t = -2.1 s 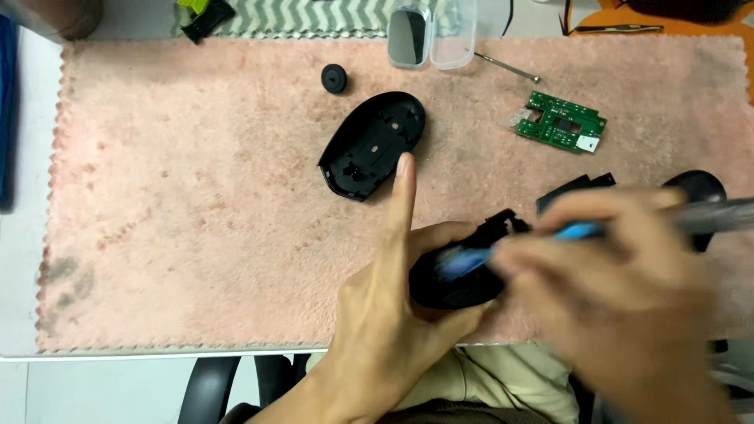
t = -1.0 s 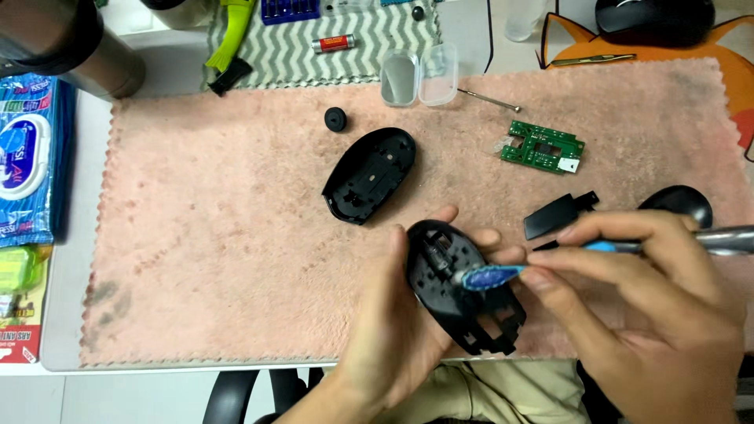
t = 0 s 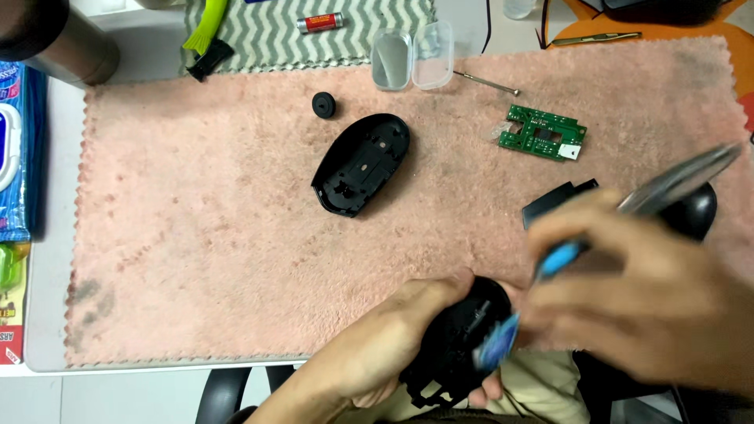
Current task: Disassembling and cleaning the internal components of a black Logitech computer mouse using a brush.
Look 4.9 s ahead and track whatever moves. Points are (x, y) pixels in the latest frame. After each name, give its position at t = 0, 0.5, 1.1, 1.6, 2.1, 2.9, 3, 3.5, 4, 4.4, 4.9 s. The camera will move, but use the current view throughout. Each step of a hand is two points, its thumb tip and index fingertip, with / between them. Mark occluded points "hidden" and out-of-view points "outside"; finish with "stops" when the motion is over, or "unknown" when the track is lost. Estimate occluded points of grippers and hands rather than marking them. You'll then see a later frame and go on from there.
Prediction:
blue and gray toothbrush: (577, 247) (544, 278) (509, 272) (517, 241) (542, 205) (568, 147) (530, 211) (557, 168) (579, 146) (541, 194) (655, 171)
black mouse inner frame with red battery wire: (459, 342) (451, 311) (434, 270) (439, 276) (443, 281) (443, 287) (442, 290) (444, 288) (446, 290) (454, 292) (483, 297)
left hand: (468, 271)/(521, 307) (431, 236)/(501, 247) (403, 201)/(454, 191) (406, 208)/(454, 194) (415, 217)/(461, 193) (424, 219)/(487, 207) (428, 220)/(485, 213) (436, 224)/(485, 204) (432, 221)/(493, 211) (433, 217)/(499, 218) (427, 245)/(533, 266)
right hand: (536, 311)/(525, 308) (512, 334)/(500, 332) (468, 322)/(466, 276) (470, 310)/(457, 286) (480, 295)/(473, 269) (508, 228)/(493, 222) (484, 268)/(470, 254) (494, 246)/(483, 231) (507, 238)/(494, 225) (501, 257)/(482, 240) (563, 199)/(574, 184)

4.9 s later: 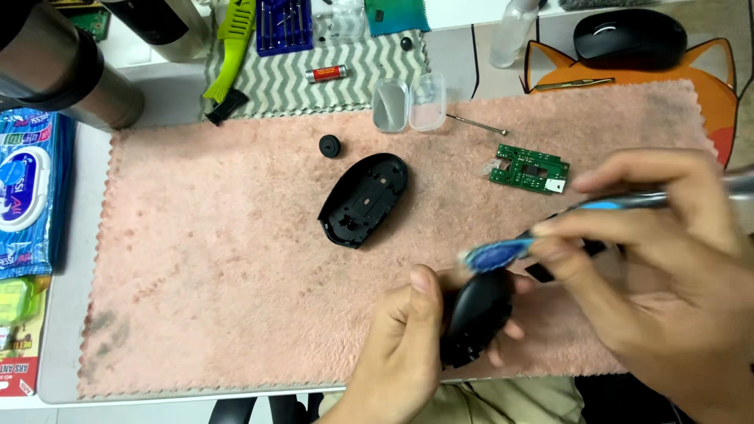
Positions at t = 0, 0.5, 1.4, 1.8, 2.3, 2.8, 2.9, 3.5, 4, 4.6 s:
blue and gray toothbrush: (617, 204) (606, 223) (569, 251) (566, 202) (540, 207) (497, 238) (506, 191) (510, 188) (512, 195) (547, 208)
black mouse inner frame with red battery wire: (476, 318) (466, 307) (432, 304) (437, 315) (432, 312) (443, 317) (450, 332) (449, 324) (455, 322) (447, 321)
left hand: (423, 270)/(522, 289) (429, 272)/(500, 263) (407, 237)/(471, 239) (432, 240)/(482, 259) (430, 238)/(479, 261) (433, 237)/(506, 277) (442, 248)/(506, 272) (443, 250)/(501, 275) (441, 247)/(508, 293) (437, 240)/(495, 261)
right hand: (543, 228)/(551, 215) (519, 262)/(520, 246) (505, 298)/(500, 285) (505, 284)/(498, 264) (499, 290)/(486, 281) (464, 299)/(449, 299) (467, 263)/(459, 252) (484, 256)/(467, 247) (474, 249)/(464, 246) (505, 267)/(499, 254)

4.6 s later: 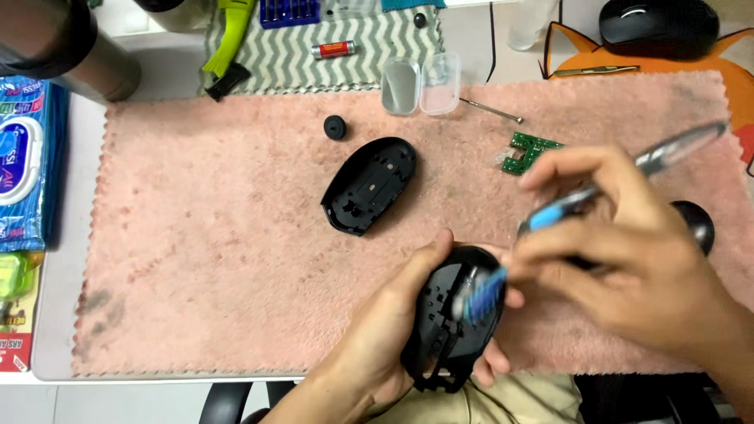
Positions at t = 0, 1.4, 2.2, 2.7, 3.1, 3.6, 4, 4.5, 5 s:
blue and gray toothbrush: (570, 205) (693, 235) (617, 258) (611, 250) (609, 293) (619, 302) (602, 308) (623, 268) (560, 299)
black mouse inner frame with red battery wire: (455, 318) (452, 258) (469, 264) (471, 269) (473, 269) (422, 253) (421, 250) (424, 253) (413, 257)
left hand: (448, 234)/(508, 258) (438, 233)/(456, 173) (445, 215)/(522, 217) (446, 218)/(523, 220) (436, 234)/(499, 200) (358, 229)/(425, 171) (353, 229)/(422, 167) (358, 223)/(433, 171) (321, 229)/(433, 181)
right hand: (520, 266)/(515, 252) (596, 238)/(604, 233) (533, 267)/(536, 272) (535, 263)/(539, 267) (535, 301)/(539, 298) (552, 277)/(546, 295) (538, 278)/(534, 296) (562, 265)/(563, 274) (512, 292)/(492, 297)

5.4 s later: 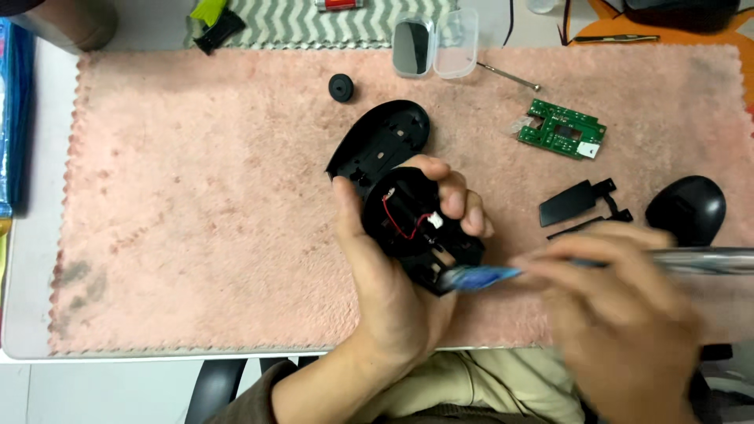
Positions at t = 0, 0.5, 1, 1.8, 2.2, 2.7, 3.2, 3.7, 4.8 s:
blue and gray toothbrush: (595, 263) (616, 260) (618, 271) (646, 229) (649, 239) (666, 210) (731, 210) (702, 270) (704, 299)
black mouse inner frame with red battery wire: (421, 230) (412, 228) (413, 226) (446, 236) (447, 229) (469, 268) (477, 236) (500, 220) (519, 232)
left hand: (337, 183)/(438, 175) (323, 229)/(402, 184) (326, 223)/(403, 177) (374, 190)/(465, 176) (388, 168)/(476, 170) (453, 179)/(549, 224) (413, 174)/(512, 182) (551, 320)/(462, 227) (549, 286)/(499, 273)
right hand: (539, 257)/(524, 263) (527, 256)/(533, 247) (537, 261)/(520, 262) (556, 226)/(553, 228) (562, 234)/(558, 241) (591, 219)/(573, 222) (665, 205)/(667, 200) (594, 249)/(603, 239) (589, 267)/(596, 268)

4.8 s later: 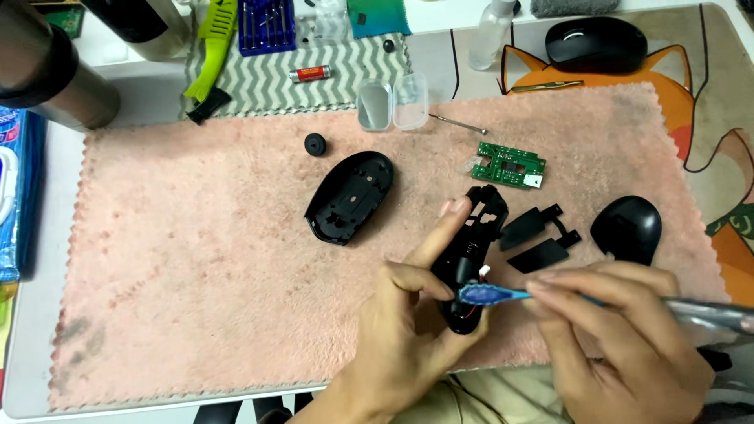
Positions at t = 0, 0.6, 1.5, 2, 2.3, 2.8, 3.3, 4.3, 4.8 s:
blue and gray toothbrush: (613, 304) (668, 273) outside outside outside outside outside (670, 314) (646, 301)
black mouse inner frame with red battery wire: (470, 259) (474, 266) (610, 120) (598, 134) stops
black mouse outer shell: (349, 197) (349, 197) (349, 197) (349, 197) (349, 197) (424, 225) (479, 308) (501, 345) (508, 351)
left hand: (481, 303)/(439, 296) (501, 316)/(443, 269) (730, 151)/(629, 61) (571, 204)/(552, 143) (395, 230)/(332, 159) (419, 301)/(382, 201) (450, 274)/(535, 287) (488, 314)/(541, 343) (489, 329)/(542, 300)
right hand: (524, 285)/(528, 285) (609, 250)/(615, 255) (735, 219)/(738, 209) (747, 220)/outside (740, 213)/(748, 204) (729, 214)/(737, 204) (740, 220)/(746, 215) (607, 326)/(611, 321) (581, 309)/(585, 306)

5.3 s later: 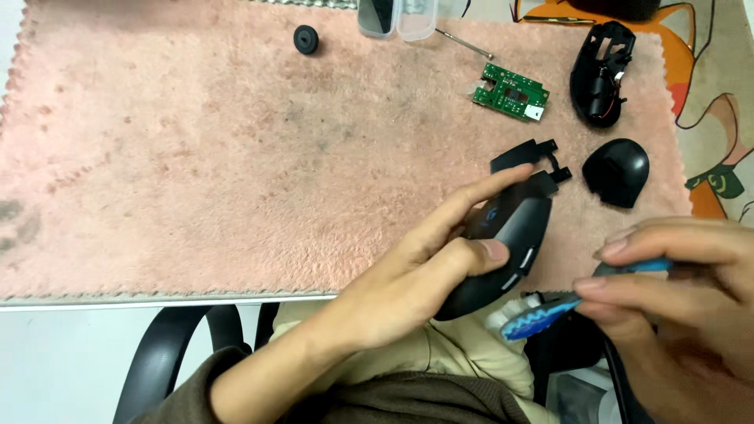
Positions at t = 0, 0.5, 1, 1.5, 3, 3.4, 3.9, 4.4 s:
blue and gray toothbrush: (648, 266) (639, 257) (613, 266) (672, 219) (661, 239) (644, 242) (628, 240) (686, 205)
black mouse outer shell: (497, 245) (497, 270) (493, 275) (481, 261) (490, 272) (476, 236) (489, 226) (501, 231)
left hand: (497, 254)/(531, 174) (468, 203)/(535, 205) (470, 206)/(531, 212) (483, 209)/(523, 193) (504, 229)/(525, 208) (479, 182)/(495, 163) (481, 169)/(492, 150) (522, 225)/(515, 158)
right hand: (592, 289)/(589, 281) (596, 261)/(574, 273) (552, 272)/(544, 277) (578, 239)/(557, 251) (586, 258)/(565, 255) (589, 254)/(563, 249) (557, 251)/(547, 251) (623, 230)/(595, 236)

